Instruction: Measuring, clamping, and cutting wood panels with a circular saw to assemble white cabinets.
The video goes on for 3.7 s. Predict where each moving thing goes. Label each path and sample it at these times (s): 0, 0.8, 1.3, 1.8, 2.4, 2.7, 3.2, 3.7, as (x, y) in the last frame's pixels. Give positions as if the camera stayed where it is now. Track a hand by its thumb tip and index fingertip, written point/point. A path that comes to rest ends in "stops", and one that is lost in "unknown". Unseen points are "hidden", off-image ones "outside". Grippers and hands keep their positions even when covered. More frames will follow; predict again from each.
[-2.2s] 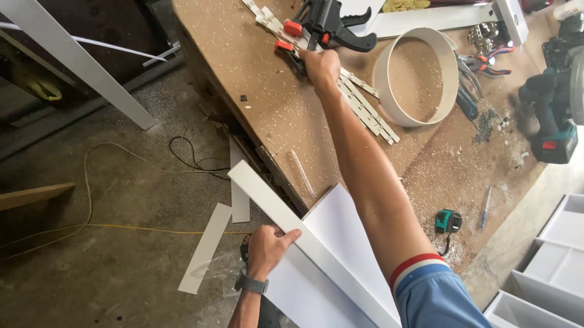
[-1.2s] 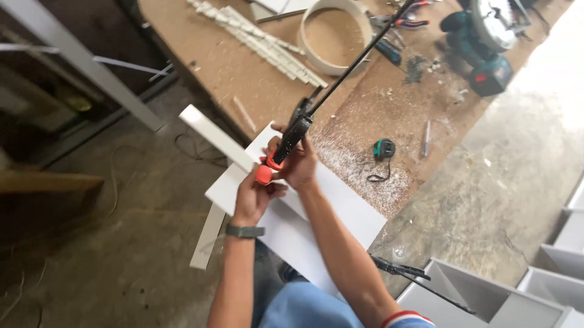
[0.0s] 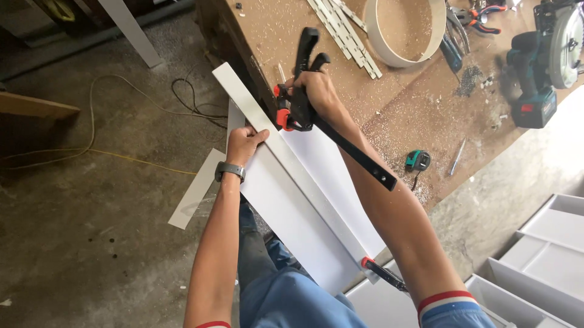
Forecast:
black bar clamp with orange pads: (301, 108) (280, 112) (282, 121) (284, 125) (280, 119) stops
right hand: (301, 81)/(290, 87) (273, 87)/(269, 96) (273, 102)/(270, 106) (275, 103)/(274, 112) (274, 97)/(272, 92) (264, 89)/(268, 73) (261, 86)/(264, 69) (253, 65)/(262, 66)

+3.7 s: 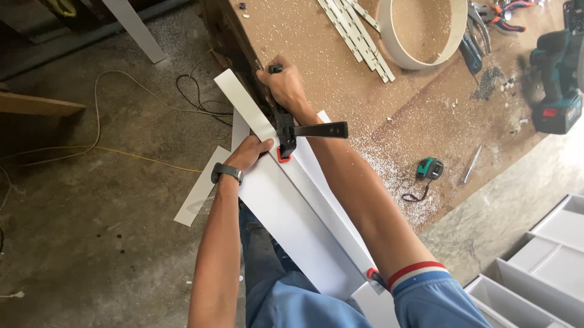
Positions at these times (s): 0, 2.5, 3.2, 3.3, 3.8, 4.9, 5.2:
long white straightedge strip: (297, 176) (330, 208) stops
glossy white panel: (314, 202) (324, 213) (342, 218) (345, 222) stops
teal cordless circular saw: (561, 73) (561, 73) (561, 73) (561, 73) outside (549, 279) outside
left hand: (273, 142)/(265, 154) (307, 263)/(303, 256) (314, 289)/(307, 274) (320, 290)/(311, 275) outside/(421, 306) outside outside
right hand: (258, 72)/(268, 73) outside (557, 156)/(579, 138) (539, 121)/(563, 98) (536, 81)/(568, 53) unknown

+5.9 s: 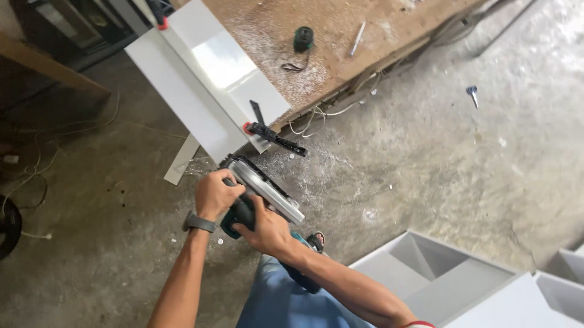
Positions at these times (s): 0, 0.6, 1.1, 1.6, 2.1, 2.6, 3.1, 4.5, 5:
teal cordless circular saw: (257, 202) (260, 171) (256, 172) (252, 172) (251, 170) (249, 168) (241, 163) (210, 117) (195, 105)
left hand: (241, 186)/(234, 184) (215, 153)/(211, 154) (206, 150)/(203, 150) (203, 148)/(199, 148) (202, 146)/(199, 147) (200, 144)/(196, 146) (193, 137)/(192, 137) (168, 102)/(166, 102) (158, 86)/(155, 87)
right hand: (236, 229)/(255, 196) (209, 184)/(230, 158) (208, 176)/(212, 159) (200, 178)/(209, 157) (199, 176)/(208, 156) (199, 174)/(208, 151) (186, 169)/(194, 149) (162, 127)/(170, 106) (148, 108)/(155, 93)

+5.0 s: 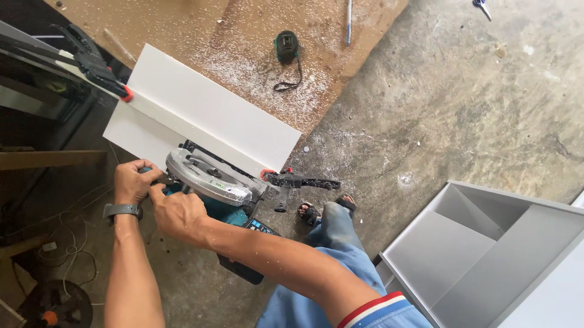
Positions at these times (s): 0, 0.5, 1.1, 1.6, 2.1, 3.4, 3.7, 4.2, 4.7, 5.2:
teal cordless circular saw: (212, 190) (189, 172) (158, 153) (134, 140) (114, 131) (94, 112) (80, 107) outside outside outside
left hand: (160, 170)/(157, 172) (136, 157)/(135, 159) (105, 146)/(104, 149) (85, 135)/(84, 138) (68, 126)/(66, 128) (52, 110)/(48, 113) (40, 101)/(37, 101) outside outside outside
right hand: (164, 210)/(163, 187) (138, 198)/(139, 172) (102, 179)/(107, 156) (78, 166)/(84, 144) (58, 158)/(65, 135) (33, 136)/(41, 113) (22, 127)/(26, 103) outside (99, 327)/(62, 319) outside

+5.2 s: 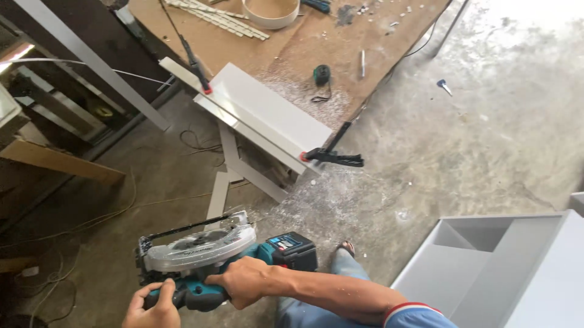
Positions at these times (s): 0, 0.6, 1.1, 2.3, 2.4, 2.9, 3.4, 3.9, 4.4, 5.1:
teal cordless circular saw: (203, 260) (444, 207) (489, 76) outside outside outside outside stops
left hand: (170, 280)/(165, 288) (361, 212)/(352, 203) (294, 184)/(294, 179) (335, 190)/(328, 194) (338, 188)/(331, 192) (327, 190)/(323, 196) (312, 177)/(311, 181) (304, 176)/(310, 175) (299, 170)/(306, 170) (301, 170)/(307, 170)
right hand: (239, 301)/(208, 285) (487, 236)/(463, 210) (510, 96)/(510, 86) outside outside (400, 13)/outside (398, 13)/outside (379, 38)/(379, 27) (338, 170)/(312, 159) (331, 164)/(314, 156)

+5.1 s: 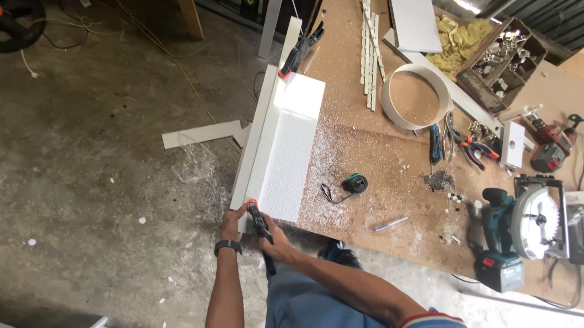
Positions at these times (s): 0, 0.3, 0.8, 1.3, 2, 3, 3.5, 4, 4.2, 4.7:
black bar clamp with orange pads: (296, 55) (296, 55) (296, 55) (296, 55) (295, 58) (369, 81) (392, 90) (418, 89) (385, 118) (361, 135)
black bar clamp with orange pads: (259, 224) (261, 236) (396, 202) (415, 171) (412, 166) stops
long white straightedge strip: (271, 123) (271, 123) (271, 125) (270, 133) (266, 133) (306, 125) (335, 148) (308, 195) stops
glossy white panel: (280, 146) (279, 147) (279, 144) (274, 154) (269, 167) (273, 151) (272, 152) (272, 152) (271, 152) (301, 134)
left hand: (243, 203)/(247, 209) (242, 205)/(247, 208) (245, 207)/(244, 200) (236, 206)/(230, 205) (234, 216)/(229, 213) (277, 191)/(267, 173) (312, 227)/(297, 213) (269, 195)/(241, 185) (249, 186)/(228, 184) (300, 207)/(291, 214)
right hand: (252, 235)/(258, 212) (259, 242)/(264, 218) (391, 222)/(393, 200) (386, 167)/(406, 147) (298, 49)/(297, 51) (377, 73)/(369, 73) (398, 79)/(396, 79) (427, 86)/(420, 82) (395, 113)/(392, 110) (377, 140)/(371, 138)

